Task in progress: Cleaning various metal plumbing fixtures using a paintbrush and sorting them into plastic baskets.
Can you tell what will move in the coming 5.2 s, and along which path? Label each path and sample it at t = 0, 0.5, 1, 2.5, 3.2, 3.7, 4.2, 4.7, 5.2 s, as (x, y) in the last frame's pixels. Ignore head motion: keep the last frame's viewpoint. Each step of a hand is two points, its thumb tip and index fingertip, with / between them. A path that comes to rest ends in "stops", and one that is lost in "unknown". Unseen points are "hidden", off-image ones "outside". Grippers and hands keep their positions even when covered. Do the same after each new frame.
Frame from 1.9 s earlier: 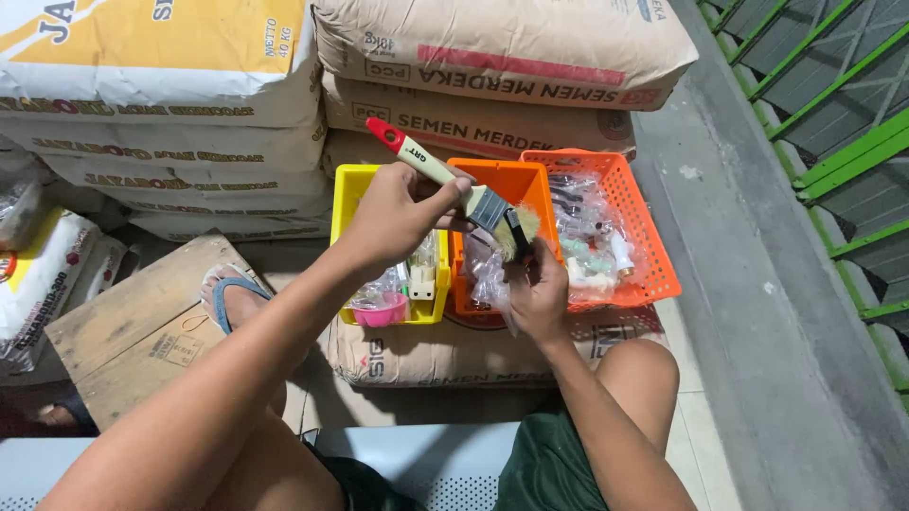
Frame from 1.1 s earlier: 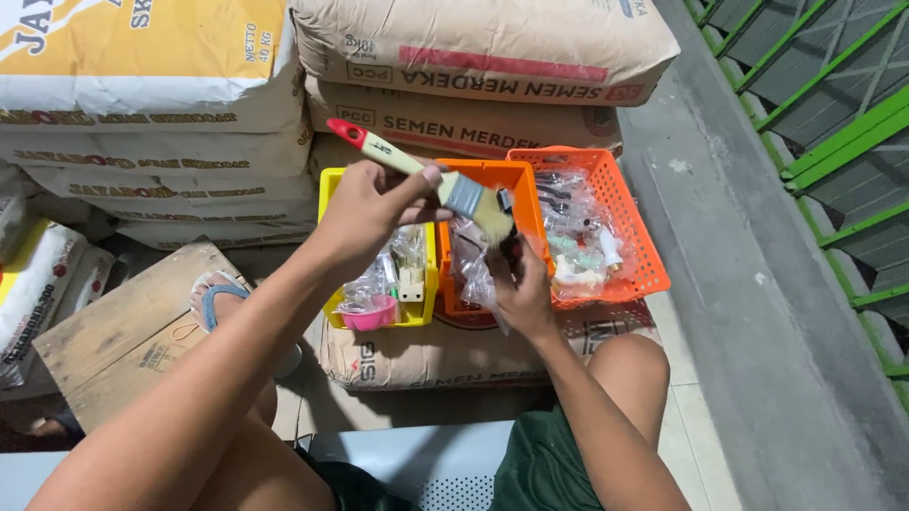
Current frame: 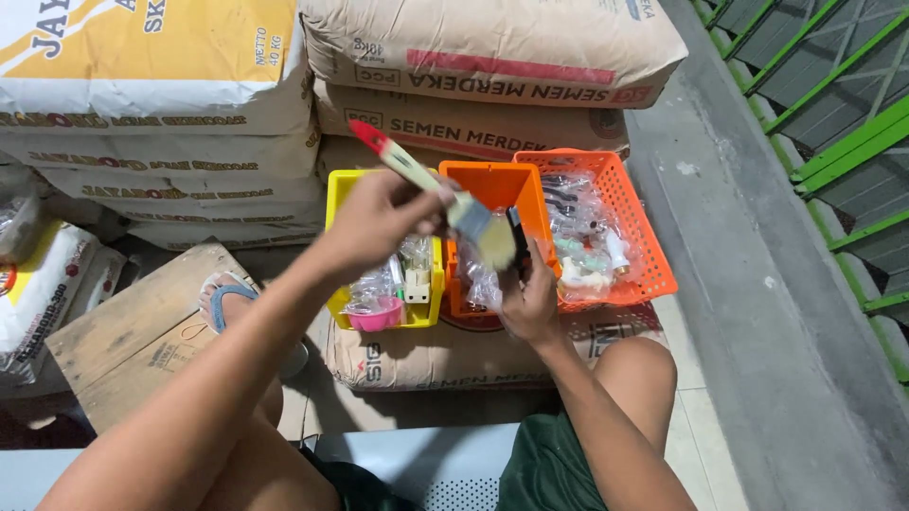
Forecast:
paintbrush with red-tipped handle: (438, 192) (451, 202) (450, 190) (404, 149) (421, 168) (436, 168) (488, 243) (451, 181) (469, 220)
metal faucet with black lever: (518, 241) (531, 240) (514, 239) (519, 230) (541, 234) (509, 251) (519, 229) (514, 240) (544, 234)
left hand: (446, 194)/(450, 188) (465, 207)/(469, 201) (466, 197)/(468, 192) (424, 157)/(430, 148) (434, 176)/(442, 167) (457, 185)/(458, 166) (486, 256)/(502, 240) (458, 199)/(472, 178) (469, 237)/(479, 214)
right hand: (504, 254)/(496, 258) (506, 258)/(499, 264) (491, 260)/(496, 277) (519, 236)/(510, 267) (558, 226)/(521, 244) (525, 234)/(498, 267) (536, 233)/(485, 233) (528, 234)/(485, 232) (549, 226)/(527, 228)

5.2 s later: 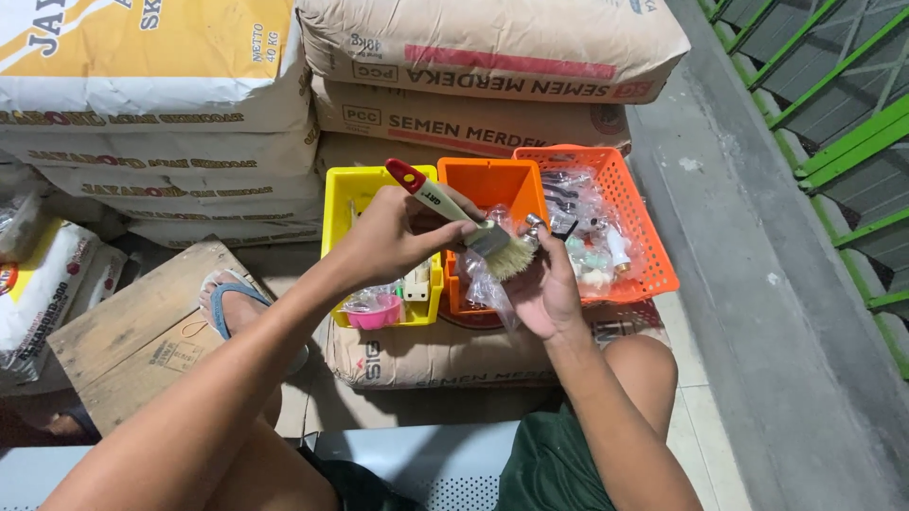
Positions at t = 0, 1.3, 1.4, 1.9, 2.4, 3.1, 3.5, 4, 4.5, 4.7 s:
paintbrush with red-tipped handle: (463, 219) (454, 202) (452, 196) (435, 178) (450, 192) (448, 190) (451, 202) (441, 169) (452, 197) (456, 202)
metal faucet with black lever: (540, 231) (539, 240) (539, 239) (520, 250) (510, 267) (493, 262) (509, 259) (531, 242) (519, 255) (527, 248)
small clear plastic bag: (489, 284) (488, 278) (487, 278) (485, 272) (474, 271) (518, 253) (481, 279) (485, 270) (476, 263) (474, 270)
left hand: (463, 235)/(473, 212) (462, 217)/(478, 195) (462, 211)/(470, 187) (444, 197)/(446, 174) (465, 201)/(469, 185) (455, 202)/(452, 184) (461, 211)/(472, 198) (452, 183)/(462, 162) (461, 211)/(468, 192) (467, 215)/(474, 195)
right hand: (545, 223)/(522, 226) (539, 229)/(528, 230) (539, 229)/(527, 228) (512, 247)/(504, 236) (463, 274)/(469, 264) (481, 267)/(485, 267) (485, 266)/(495, 279) (523, 250)/(507, 249) (539, 231)/(491, 249) (537, 232)/(490, 248)

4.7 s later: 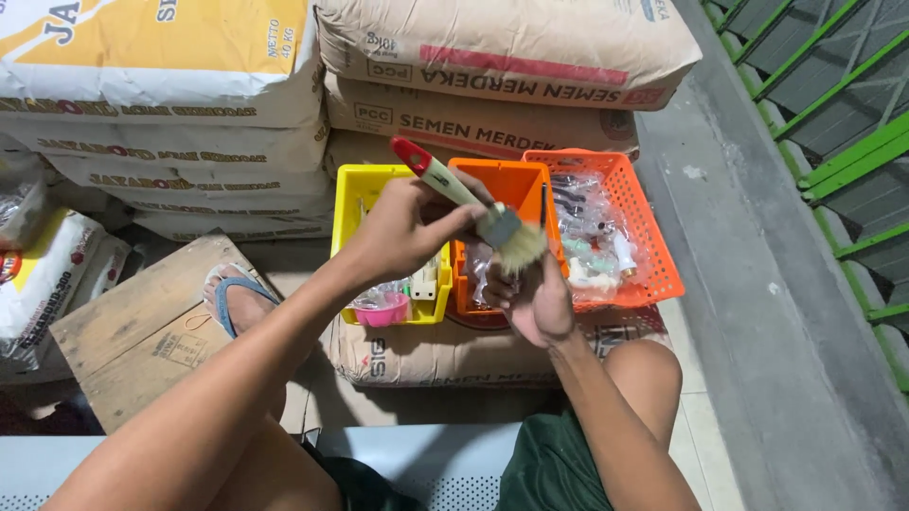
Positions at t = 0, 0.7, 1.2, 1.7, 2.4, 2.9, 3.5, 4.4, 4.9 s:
paintbrush with red-tipped handle: (469, 202) (465, 211) (433, 190) (438, 191) (466, 202) (494, 271) (506, 251) (517, 246) (519, 204)
metal faucet with black lever: (537, 250) (514, 260) (506, 266) (503, 265) (508, 269) (510, 259) (510, 266) (500, 231) (494, 226)
small clear plastic bag: (483, 270) (491, 271) (522, 250) (524, 249) (523, 247) (532, 246) (537, 254) (545, 261) (517, 303)
left hand: (480, 215)/(487, 195) (462, 223)/(467, 208) (444, 206)/(445, 202) (444, 202)/(447, 199) (471, 214)/(474, 196) (497, 254)/(486, 257) (519, 245)/(497, 259) (506, 243)/(513, 235) (486, 234)/(510, 150)
right hand: (547, 234)/(500, 248) (544, 231)/(487, 253) (544, 231)/(485, 264) (542, 233)/(481, 265) (549, 227)/(480, 255) (543, 245)/(481, 258) (503, 283)/(489, 278) (507, 254)/(499, 250) (510, 207)/(499, 208)

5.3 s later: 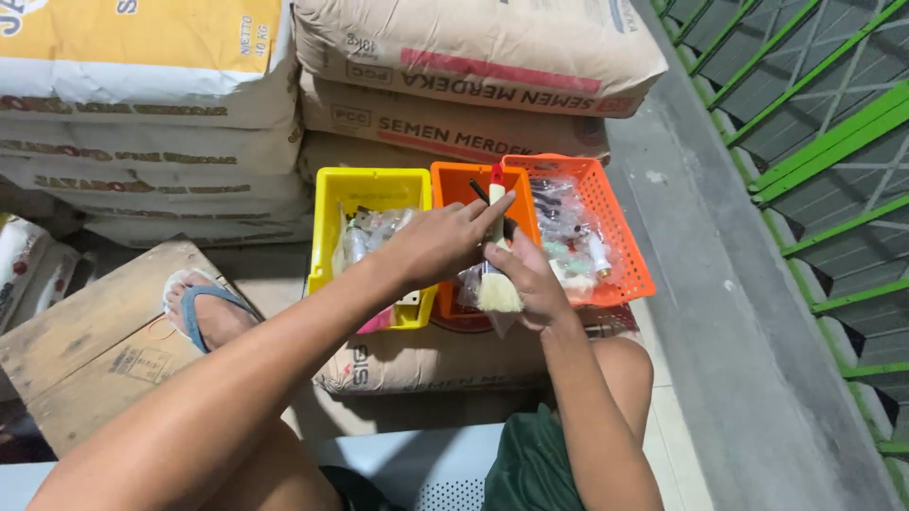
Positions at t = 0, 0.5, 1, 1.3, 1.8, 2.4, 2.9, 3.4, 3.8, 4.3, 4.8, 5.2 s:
paintbrush with red-tipped handle: (497, 241) (484, 247) (522, 230) (548, 238) (558, 226) (547, 229) (543, 223) (541, 229) (533, 234) (516, 240) (524, 253) (535, 241)
metal faucet with black lever: (490, 216) (469, 214) (449, 213) (450, 215) (457, 242) (457, 215) (455, 211) (455, 232) (459, 246) (460, 239) stops
small clear plastic bag: (491, 301) (493, 301) (494, 286) (499, 294) (498, 287) (495, 288) (502, 285) (499, 288) stops
left hand: (475, 248)/(506, 194) (469, 247)/(479, 205) (440, 221)/(442, 186) (442, 201)/(443, 231) (457, 212)/(463, 238) (450, 216)/(449, 208) (459, 217)/(467, 220) (446, 229)/(462, 234) (448, 237)/(462, 235) stops
right hand: (494, 250)/(489, 220) (492, 249)/(484, 231) (537, 236)/(524, 219) (543, 240)/(547, 225) (537, 220)/(540, 202) (542, 215)/(528, 193) (532, 221)/(522, 195) (523, 223)/(513, 204) (516, 227)/(509, 209) (496, 239)/(489, 215) (499, 250)/(485, 244) (525, 229)/(508, 254)

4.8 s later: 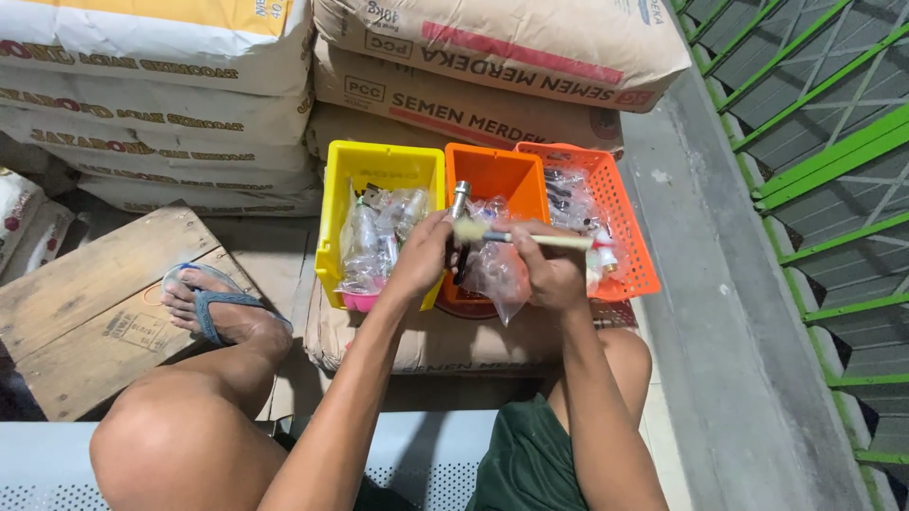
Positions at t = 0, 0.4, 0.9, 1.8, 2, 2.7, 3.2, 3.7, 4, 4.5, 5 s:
paintbrush with red-tipped handle: (528, 238) (540, 227) (534, 235) (569, 210) (571, 226) (545, 237) (547, 243) (544, 234) (551, 240) (554, 242) (555, 248)
metal faucet with black lever: (459, 220) (455, 220) (454, 222) (476, 217) (470, 230) (452, 242) (446, 231) (452, 238) stops
left hand: (442, 220)/(452, 212) (444, 220)/(456, 217) (444, 217)/(457, 219) (477, 224)/(482, 197) (483, 230)/(491, 201) (452, 203)/(472, 221) (447, 177)/(469, 216) (450, 183)/(453, 236) (454, 191)/(449, 240) (458, 195)/(454, 241) (466, 197)/(466, 242)
right hand: (503, 235)/(489, 227) (530, 215)/(511, 239) (520, 224)/(506, 242) (574, 208)/(569, 176) (583, 212)/(563, 186) (535, 229)/(525, 206) (556, 226)/(522, 210) (542, 231)/(528, 206) (545, 231)/(527, 211) (552, 229)/(530, 214) (549, 235)/(527, 219)

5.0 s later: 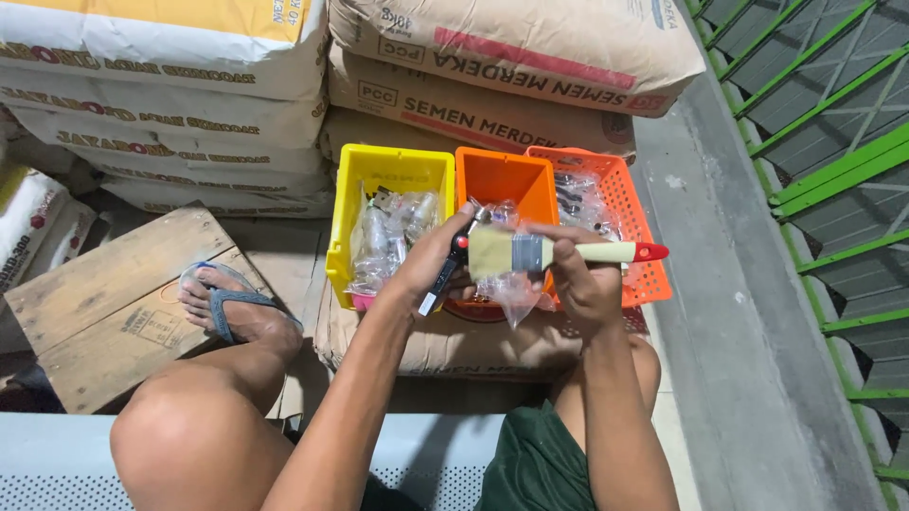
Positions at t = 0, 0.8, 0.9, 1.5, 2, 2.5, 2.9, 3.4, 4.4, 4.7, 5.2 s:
paintbrush with red-tipped handle: (564, 253) (560, 238) (551, 243) (574, 242) (552, 234) (503, 228) (468, 224) (428, 219) (428, 219) (428, 219) hidden
metal faucet with black lever: (462, 247) (458, 244) (460, 252) (466, 222) (385, 172) (377, 157) (432, 186) (560, 240) (555, 256) (537, 269) (526, 197)
small clear plastic bag: (513, 290) (512, 282) (509, 286) (510, 289) (505, 279) (520, 254) (497, 286) (525, 285) (513, 265) (499, 294) (490, 239)
left hand: (475, 200)/(475, 245) (467, 200)/(470, 244) (470, 207)/(471, 245) (473, 219)/(483, 216) (387, 162)/(386, 156) (380, 158)/(376, 144) (439, 185)/(432, 174) (530, 266)/(534, 232) (493, 265)/(493, 252) (475, 282)/(477, 263) (466, 210)/(442, 207)
right hand: (557, 239)/(536, 224) (551, 229)/(538, 204) (551, 230)/(528, 211) (586, 218)/(552, 219) (550, 221)/(546, 209) (422, 240)/(419, 237) (481, 242)/(478, 204) (580, 232)/(566, 232) (536, 272)/(529, 214) (489, 287)/(500, 254) (504, 214)/(498, 192)

